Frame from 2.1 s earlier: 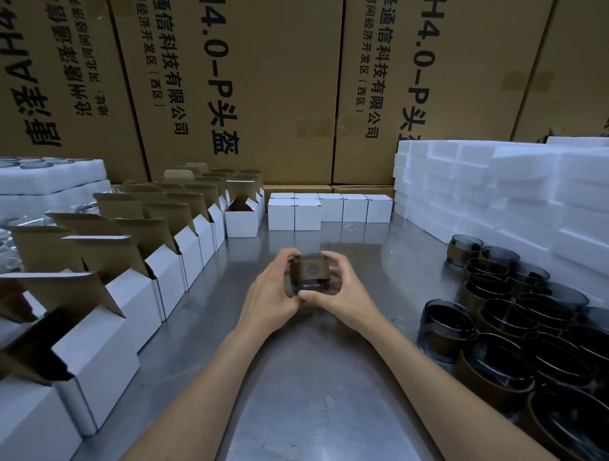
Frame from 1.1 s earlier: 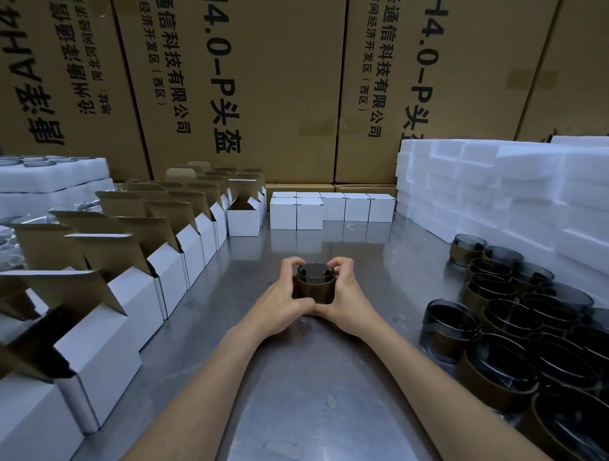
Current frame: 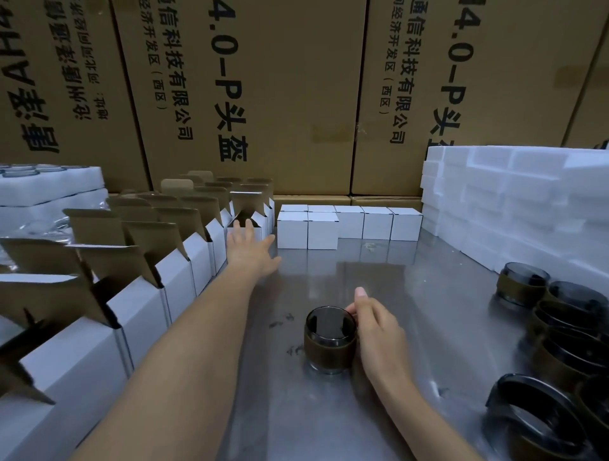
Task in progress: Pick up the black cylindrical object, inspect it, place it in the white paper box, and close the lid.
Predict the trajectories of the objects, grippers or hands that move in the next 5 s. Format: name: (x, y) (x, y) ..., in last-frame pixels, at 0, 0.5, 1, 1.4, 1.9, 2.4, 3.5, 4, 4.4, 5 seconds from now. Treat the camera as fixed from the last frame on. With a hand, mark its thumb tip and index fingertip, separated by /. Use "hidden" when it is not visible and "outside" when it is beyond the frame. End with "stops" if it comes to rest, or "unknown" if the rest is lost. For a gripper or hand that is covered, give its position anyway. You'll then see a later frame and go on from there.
black glass cup with brown sleeve: (330, 338) (330, 338) (330, 338) (330, 338) (330, 338) (330, 338) (317, 372) (304, 277) (302, 300) (309, 306)
small white paper box: (249, 221) (247, 217) (281, 280) hidden (318, 406) (316, 409) (283, 418) (291, 417) stops
left hand: (280, 255)/(270, 232) (279, 248)/(266, 235) (324, 279)/(315, 268) (349, 286)/(341, 300) (310, 284)/(280, 251) (283, 291)/(291, 272) (282, 293)/(296, 257) (263, 269)/(293, 258) (257, 273)/(290, 255) (265, 270)/(290, 250)
right hand: (362, 288)/(344, 311) (362, 289)/(346, 319) (359, 289)/(334, 321) (356, 289)/(348, 300) (330, 292)/(342, 281) (367, 287)/(351, 290) (316, 384)/(310, 370) (319, 268)/(311, 260) (309, 298)/(296, 294) (346, 249)/(321, 249)

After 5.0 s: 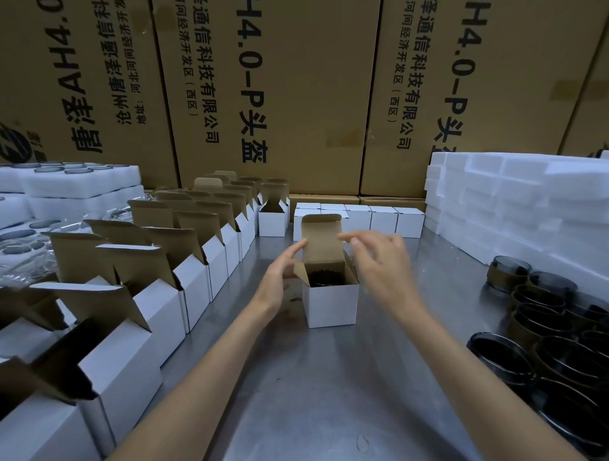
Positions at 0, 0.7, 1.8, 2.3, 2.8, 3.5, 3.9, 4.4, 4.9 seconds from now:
small white paper box: (331, 299) (335, 299) (335, 299) (334, 294) (368, 252) (360, 227) stops
left hand: (289, 253)/(310, 238) (315, 269)/(323, 265) (321, 268)/(326, 270) (307, 253)/(321, 254) (296, 237)/(294, 237) (300, 233)/(294, 221) (302, 234)/(303, 223) (304, 234)/(303, 222) (299, 236)/(304, 230)
right hand: (356, 235)/(336, 235) (347, 275)/(343, 263) (347, 280)/(342, 269) (322, 293)/(337, 276) (357, 254)/(373, 239) (359, 231)/(371, 215) (365, 236)/(370, 217) (365, 237)/(372, 217) (360, 242)/(360, 236)

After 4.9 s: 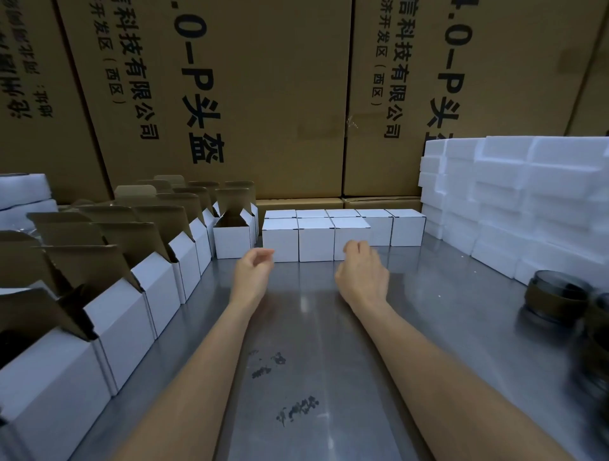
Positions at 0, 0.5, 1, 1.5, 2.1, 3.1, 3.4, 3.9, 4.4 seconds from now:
black glass cup with brown sleeve: outside outside outside outside (428, 424) (357, 418) (357, 409) (365, 403) (359, 429)
left hand: (268, 258)/(275, 249) (287, 319)/(299, 316) (292, 385)/(309, 381) (302, 384)/(320, 384) outside/(392, 365) (347, 445)/(341, 371) (349, 445)/(342, 367) (378, 428)/(346, 365) (363, 414)/(343, 413)
right hand: (350, 261)/(350, 252) (351, 329)/(351, 318) (439, 423)/(440, 370) (425, 418)/(430, 381) (470, 361)/(441, 341) (367, 448)/(365, 381) (357, 446)/(361, 373) (394, 393)/(364, 376) (382, 411)/(375, 448)

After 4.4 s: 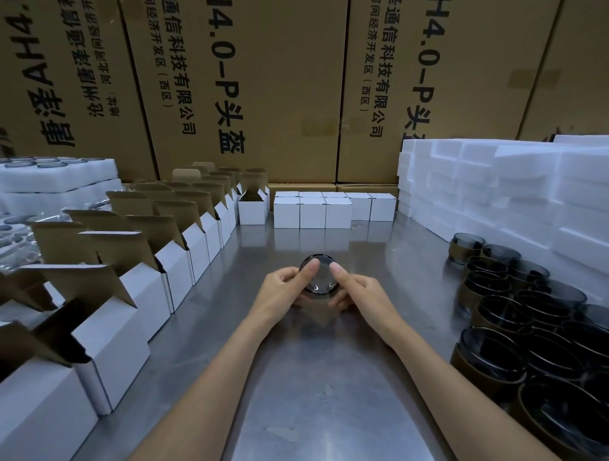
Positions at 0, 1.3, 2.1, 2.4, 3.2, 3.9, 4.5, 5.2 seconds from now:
black glass cup with brown sleeve: (320, 277) (327, 274) (326, 274) (324, 276) (325, 279) (321, 286) (319, 290) (321, 294)
left hand: (320, 265)/(316, 283) (323, 292)/(317, 256) (322, 294)/(321, 252) (318, 297)/(314, 259) (316, 298)/(320, 264) (289, 292)/(310, 275) (281, 292)/(308, 271) (262, 230)/(263, 218)
right hand: (329, 266)/(329, 294) (327, 294)/(336, 249) (329, 294)/(339, 257) (327, 296)/(334, 259) (328, 296)/(329, 262) (315, 306)/(329, 273) (312, 287)/(331, 275) (330, 250)/(323, 259)

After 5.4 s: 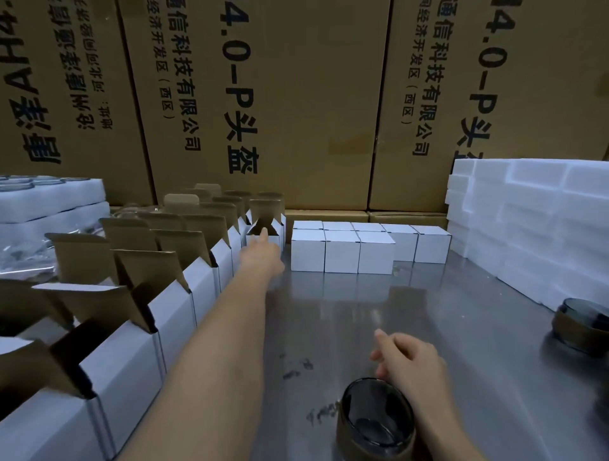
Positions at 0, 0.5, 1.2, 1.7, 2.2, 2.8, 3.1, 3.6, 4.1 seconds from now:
black glass cup with brown sleeve: (376, 422) (376, 422) (376, 422) (376, 422) (376, 422) (376, 422) (376, 422) (364, 395) (348, 325)
small white paper box: (265, 236) (263, 235) (371, 339) (373, 357) (365, 360) (365, 364) (363, 360) (361, 364) (364, 380)
left hand: (273, 260)/(275, 248) (273, 265)/(270, 254) (373, 341)/(398, 342) (367, 328)/(378, 316) (304, 314)/(335, 299) (324, 322)/(336, 292) stops
right hand: (377, 330)/(367, 346) (374, 330)/(367, 350) (401, 318)/(401, 309) (398, 323)/(385, 322) (401, 327)/(390, 321) (400, 337)/(400, 350) (378, 306)/(389, 280) (373, 403)/(374, 404) (358, 329)/(338, 320)

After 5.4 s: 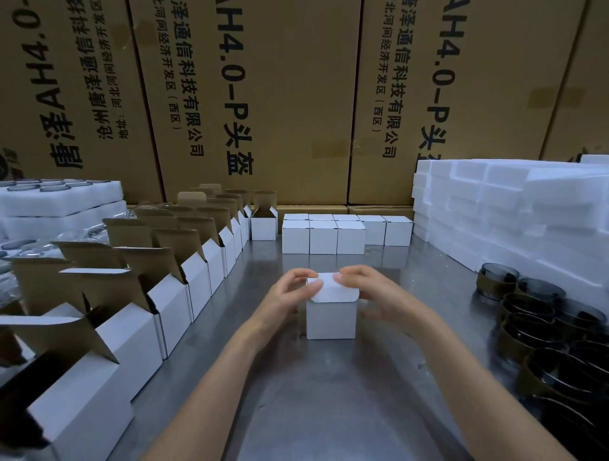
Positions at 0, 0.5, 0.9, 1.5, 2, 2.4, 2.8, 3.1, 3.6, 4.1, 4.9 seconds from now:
small white paper box: (331, 309) (330, 309) (330, 307) (377, 277) (386, 247) (377, 238) stops
black glass cup with brown sleeve: (497, 281) (497, 281) (497, 281) (497, 281) (497, 281) (497, 281) (497, 281) (497, 281) (497, 281) (497, 281) (390, 298)
left hand: (323, 282)/(322, 279) (323, 291)/(319, 279) (317, 282)/(321, 280) (294, 269)/(299, 268) (288, 255)/(273, 245) (292, 249)/(286, 236) (292, 250)/(292, 235) (292, 250)/(291, 236) (292, 249)/(288, 234) (292, 280)/(307, 274) (290, 314)/(310, 311)
right hand: (333, 274)/(335, 275) (328, 286)/(334, 273) (325, 289)/(332, 273) (362, 285)/(379, 264) (379, 249)/(398, 235) (373, 238)/(388, 226) (371, 236)/(388, 225) (375, 236)/(387, 224) (376, 244)/(392, 235) (424, 264)/(444, 259) (397, 278)/(390, 272)

